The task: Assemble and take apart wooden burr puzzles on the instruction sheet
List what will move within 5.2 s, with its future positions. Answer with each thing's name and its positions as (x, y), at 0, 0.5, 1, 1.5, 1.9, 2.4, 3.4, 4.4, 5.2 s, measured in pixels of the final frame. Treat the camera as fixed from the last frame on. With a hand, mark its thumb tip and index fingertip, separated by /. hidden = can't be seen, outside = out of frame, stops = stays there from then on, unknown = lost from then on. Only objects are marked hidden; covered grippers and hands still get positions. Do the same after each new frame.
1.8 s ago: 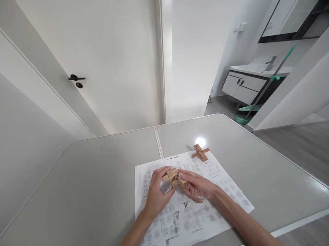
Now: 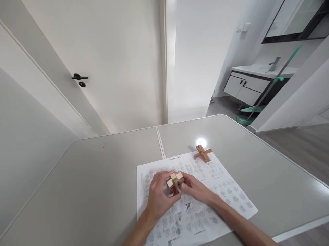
light wooden burr puzzle: (175, 181) (175, 183) (175, 180) (193, 156) stops
left hand: (176, 188)/(174, 174) (181, 195)/(175, 176) (176, 188)/(174, 170) (173, 179)/(173, 171) (174, 180)/(177, 181) (176, 181)/(177, 185) stops
right hand: (180, 185)/(171, 182) (180, 178)/(185, 186) (180, 173)/(188, 185) (191, 156)/(189, 163) (183, 166)/(188, 172) stops

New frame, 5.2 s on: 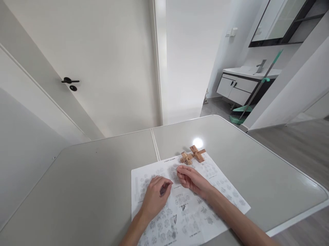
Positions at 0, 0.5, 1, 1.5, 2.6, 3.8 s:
brown wooden cross puzzle: (197, 154) (197, 154) (197, 154) (193, 152) (163, 181) (168, 186)
left hand: (171, 185)/(173, 189) (171, 185)/(173, 188) (171, 185)/(173, 190) (170, 184)/(172, 186) (172, 192)/(161, 169) (182, 207)/(168, 171)
right hand: (178, 169)/(182, 174) (188, 159)/(188, 168) (198, 154)/(198, 161) (189, 160)/(184, 170) (170, 189)/(178, 195) (173, 178)/(179, 189)

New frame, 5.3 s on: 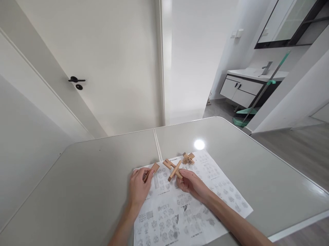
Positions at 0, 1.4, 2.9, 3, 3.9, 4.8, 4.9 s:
brown wooden cross puzzle: (175, 170) (176, 184) (179, 174) (179, 175) (171, 183) (159, 180) (158, 179)
brown notched wooden piece: hidden (165, 179) (163, 172) (165, 174) (164, 182) (157, 177) (156, 175)
left hand: (153, 171)/(152, 174) (163, 176)/(166, 177) (158, 173)/(157, 174) (162, 176)/(158, 177) (170, 189)/(166, 182) (159, 180)/(155, 164) (159, 180)/(154, 164)
right hand: (180, 170)/(181, 182) (180, 179)/(174, 176) (180, 169)/(180, 169) (177, 170)/(180, 167) (173, 178)/(170, 171) (176, 183)/(166, 174) (176, 183)/(166, 174)

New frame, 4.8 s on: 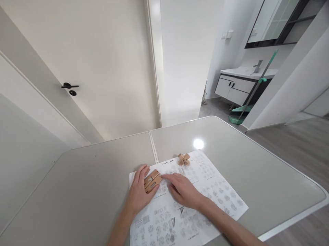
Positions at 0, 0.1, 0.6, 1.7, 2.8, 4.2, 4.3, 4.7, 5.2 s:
light wooden burr puzzle: (184, 159) (184, 159) (184, 159) (178, 162) (158, 185) (160, 184) stops
brown wooden cross puzzle: (154, 184) (153, 183) (147, 183) (144, 181) (144, 181) (144, 181) (144, 181) hidden hidden
brown slotted wooden piece: (151, 177) (150, 176) (142, 173) (132, 178) stops
brown notched wooden piece: (152, 180) (151, 179) (145, 177) (141, 177) stops
left hand: (155, 183)/(151, 168) (155, 183)/(150, 168) (148, 181)/(145, 167) (159, 185)/(161, 182) (158, 192)/(162, 176) (166, 192)/(159, 174) stops
right hand: (172, 186)/(161, 177) (171, 186)/(162, 177) (171, 182)/(165, 179) (177, 166)/(179, 178) (163, 192)/(161, 203) (164, 188)/(160, 185) (164, 188)/(160, 185) (163, 188)/(161, 184) (163, 185)/(158, 179)

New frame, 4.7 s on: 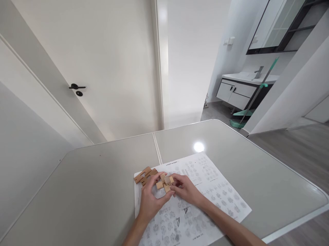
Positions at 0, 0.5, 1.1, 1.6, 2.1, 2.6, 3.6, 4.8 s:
light wooden burr puzzle: (166, 182) (166, 181) (173, 170) (172, 169) (170, 175) (169, 176) (170, 169) (171, 171)
light notched wooden piece: hidden hidden (166, 187) (159, 184) (156, 186) stops
left hand: (170, 190)/(164, 174) (171, 189)/(164, 173) (169, 192)/(168, 179) (157, 189)/(163, 175) (163, 182)/(165, 180) (163, 181)/(165, 184) (161, 179)/(161, 178) (164, 181)/(164, 179)
right hand: (168, 187)/(166, 184) (170, 184)/(164, 178) (175, 172)/(171, 171) (174, 172)/(172, 174) (170, 182)/(167, 177) (169, 185)/(167, 178) (173, 176)/(170, 165) (174, 178)/(169, 172)

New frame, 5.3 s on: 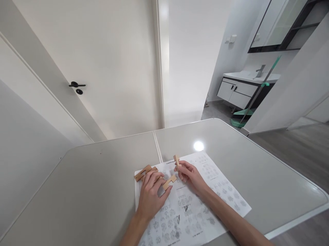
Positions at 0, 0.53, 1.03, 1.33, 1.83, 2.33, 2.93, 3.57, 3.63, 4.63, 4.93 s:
light wooden burr puzzle: (177, 161) (170, 168) (167, 176) (163, 184) (162, 197) (163, 197) (163, 202) (160, 195) (160, 195) stops
light notched wooden piece: (169, 182) (162, 194) (158, 191) (156, 192) (158, 189) stops
left hand: (168, 185)/(168, 186) (162, 197)/(159, 196) (157, 192)/(154, 186) (154, 190)/(151, 183) (147, 187)/(146, 184) (153, 195)/(155, 197) (159, 202)/(156, 206) (156, 199)/(156, 198) (156, 199)/(156, 197) (155, 198)/(155, 190) (155, 197)/(153, 187)
right hand: (179, 167)/(176, 166) (172, 175)/(171, 176) (170, 181)/(168, 182) (167, 189)/(167, 184) (166, 197)/(163, 196) (168, 198)/(164, 197) (166, 205)/(168, 200) (166, 195)/(167, 192) (166, 194)/(167, 191) (164, 195)/(165, 195) (166, 191)/(166, 192)

